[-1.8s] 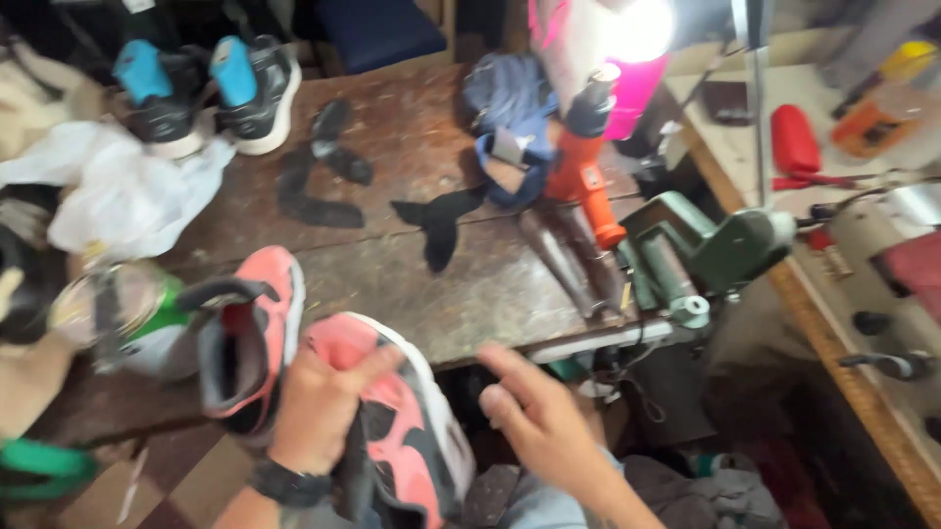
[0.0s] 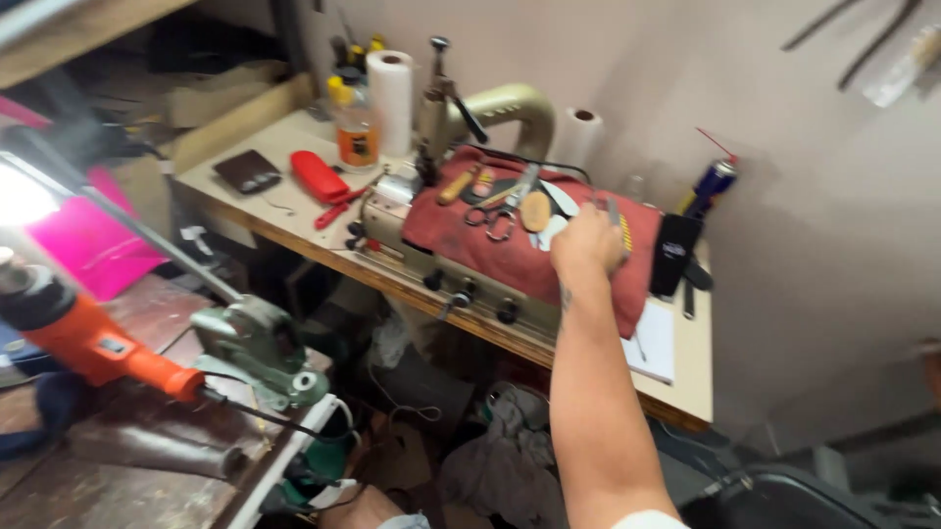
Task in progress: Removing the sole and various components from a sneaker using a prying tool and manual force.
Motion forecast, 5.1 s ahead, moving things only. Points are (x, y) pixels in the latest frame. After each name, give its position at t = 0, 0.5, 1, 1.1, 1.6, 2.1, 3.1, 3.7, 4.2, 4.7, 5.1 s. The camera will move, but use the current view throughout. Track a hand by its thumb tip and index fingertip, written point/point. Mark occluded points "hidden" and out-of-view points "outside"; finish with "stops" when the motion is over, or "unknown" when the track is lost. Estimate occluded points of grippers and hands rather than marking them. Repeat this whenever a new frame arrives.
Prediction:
screwdriver with yellow and black handle: (619, 231) (478, 333) (214, 526) outside outside outside outside outside (214, 510) (88, 516) outside
right hand: (571, 231)/(581, 223) (568, 235)/(567, 241) outside outside outside outside outside outside outside/(212, 505) outside outside

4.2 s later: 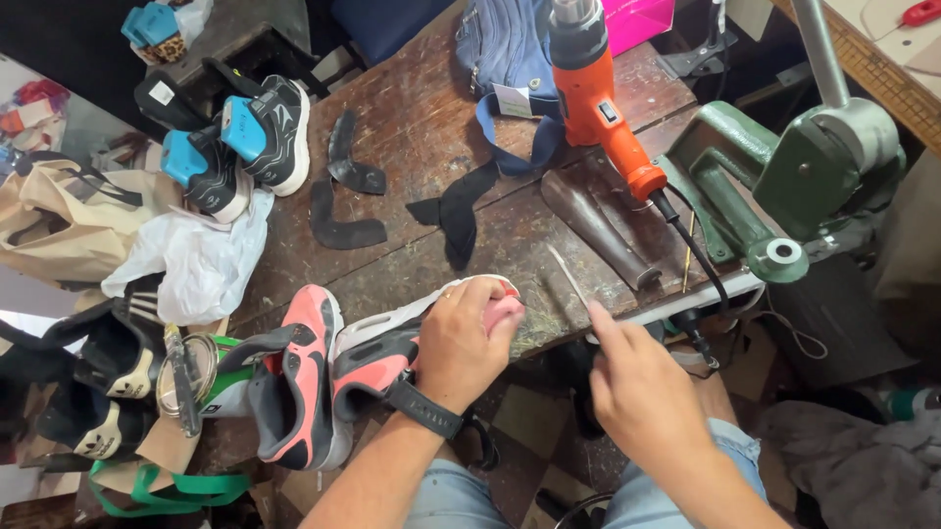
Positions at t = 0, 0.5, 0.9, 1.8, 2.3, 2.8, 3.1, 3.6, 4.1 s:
pink and black sneaker with loosened sole: (412, 345) (354, 387) (333, 417) (334, 427) (304, 455) (269, 499) (295, 514) (410, 427) (428, 414)
screwdriver with yellow and black handle: (591, 312) (524, 261) (497, 290) (497, 290) (497, 290) (497, 290) (497, 290) (497, 290) (472, 340)
left hand: (515, 322)/(503, 304) (434, 368)/(416, 382) (424, 413)/(404, 408) (404, 405)/(397, 415) (303, 451)/(286, 426) (284, 479)/(262, 475) (299, 453)/(292, 456) (365, 326)/(353, 330) (404, 340)/(376, 345)
right hand: (601, 365)/(591, 306) (517, 308)/(505, 297) (424, 400)/(418, 392) (442, 387)/(439, 381) (361, 417)/(362, 387) (286, 507)/(233, 422) (285, 524)/(298, 441) (502, 317)/(507, 260) (541, 379)/(516, 328)

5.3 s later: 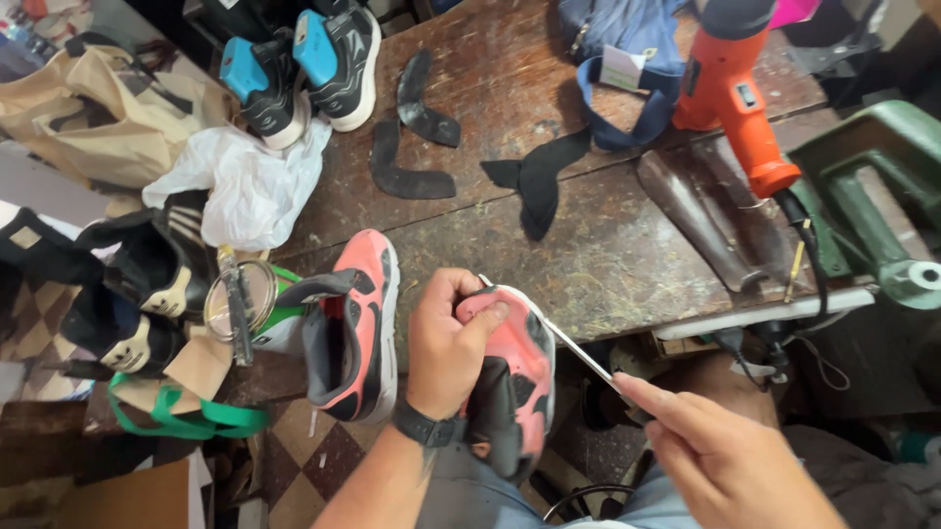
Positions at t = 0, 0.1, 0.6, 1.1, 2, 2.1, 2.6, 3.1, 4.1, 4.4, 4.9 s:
pink and black sneaker with loosened sole: (510, 375) (506, 372) (487, 284) stops
screwdriver with yellow and black handle: (615, 385) (659, 378) (747, 409) (670, 369) (642, 351) (639, 348) (652, 354) (639, 357) (659, 359) (672, 356) (700, 350)
left hand: (501, 307)/(478, 304) (523, 292)/(510, 289) (573, 312)/(596, 283) (550, 288)/(547, 288) (552, 284)/(549, 286) (552, 283)/(549, 286) (550, 282)/(549, 286) (558, 284)/(550, 286) (567, 287)/(557, 284) (565, 285)/(557, 280) (562, 278)/(559, 282)
right hand: (662, 438)/(625, 380) (706, 435)/(663, 375) (765, 441)/(719, 379) (717, 397)/(677, 358) (694, 367)/(660, 335) (689, 360)/(657, 334) (700, 368)/(663, 334) (699, 388)/(657, 347) (712, 382)/(660, 347) (705, 374)/(666, 344) (729, 360)/(689, 323)

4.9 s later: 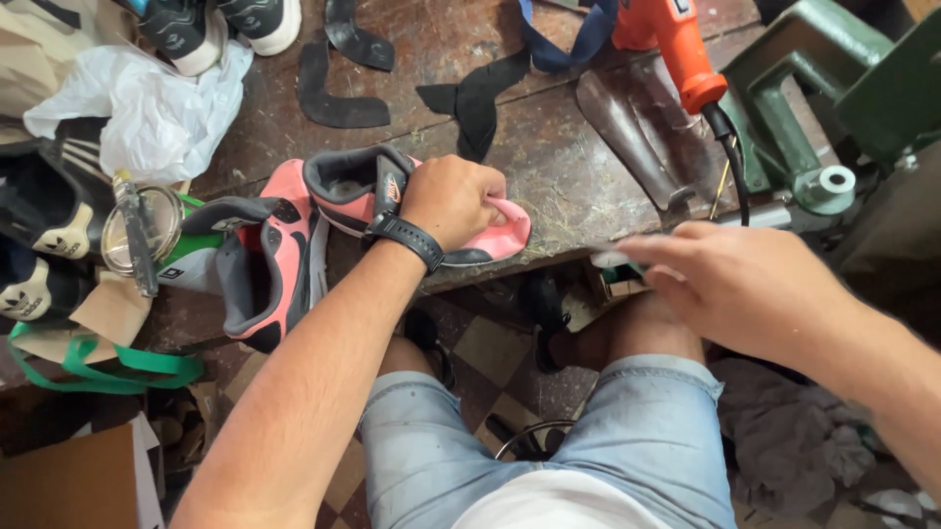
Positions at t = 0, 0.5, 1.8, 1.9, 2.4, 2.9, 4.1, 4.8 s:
pink and black sneaker with loosened sole: (416, 209) (406, 198) (386, 381) (398, 380) (396, 365) (425, 245) (338, 229) (338, 229)
pink and black sneaker: (273, 257) (273, 257) (273, 257) (273, 257) (273, 257) (284, 268) (362, 373) (382, 421)
screwdriver with yellow and black handle: (617, 257) (567, 159) (564, 173) stops
left hand: (497, 206)/(494, 210) (389, 139)/(360, 123) (334, 366)/(321, 274) (333, 387)/(327, 275) (312, 348)/(318, 283) (295, 354)/(258, 349) (181, 430)/(185, 359) (316, 369)/(321, 318)
right hand: (648, 272)/(614, 240) (580, 205)/(571, 154) (423, 331)/(416, 260) (351, 335)/(373, 251) (407, 431)/(413, 320) (390, 233)/(435, 164) (349, 325)/(342, 304) (399, 374)/(372, 321)

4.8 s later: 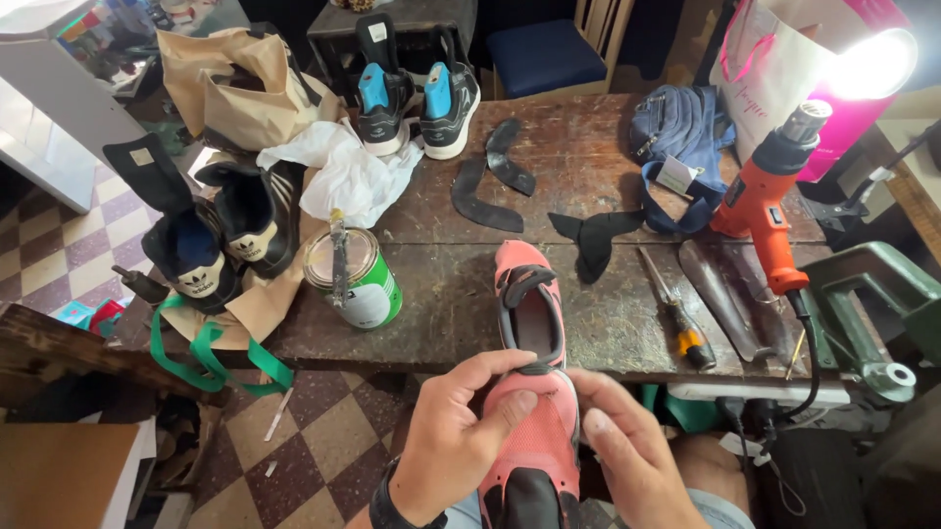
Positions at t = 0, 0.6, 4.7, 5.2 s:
left hand: (532, 395)/(534, 360) (513, 385)/(524, 356) outside outside
right hand: (588, 418)/(550, 376) (554, 413)/(535, 370) unknown

